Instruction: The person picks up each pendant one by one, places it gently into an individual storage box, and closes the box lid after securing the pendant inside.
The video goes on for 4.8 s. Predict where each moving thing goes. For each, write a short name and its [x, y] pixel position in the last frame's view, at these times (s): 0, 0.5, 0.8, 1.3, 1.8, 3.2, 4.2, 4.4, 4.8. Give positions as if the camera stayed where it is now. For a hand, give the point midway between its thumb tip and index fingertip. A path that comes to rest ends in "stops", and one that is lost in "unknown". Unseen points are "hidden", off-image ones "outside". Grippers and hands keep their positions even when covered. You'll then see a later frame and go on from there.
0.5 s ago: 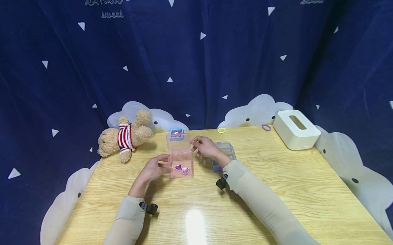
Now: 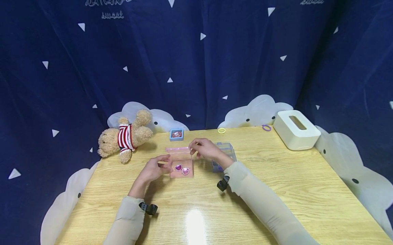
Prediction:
pink translucent storage box lid: [179, 152] [179, 157] [180, 162] stops
left hand: [172, 162] [171, 162] [171, 162] [171, 162] [171, 160] [209, 157] [216, 160] stops
right hand: [191, 147] [191, 156] [192, 158] [192, 160] [196, 156] [231, 142] [233, 145] [233, 145] [235, 142]

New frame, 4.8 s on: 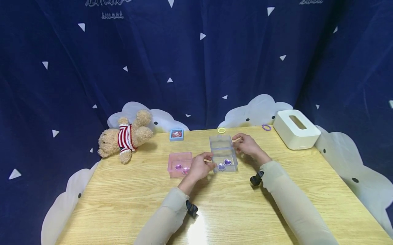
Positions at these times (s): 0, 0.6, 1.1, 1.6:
gray translucent storage box lid: [221, 144] [223, 140] [224, 147] [225, 153]
right hand: [235, 142] [235, 140] [238, 142] [237, 151]

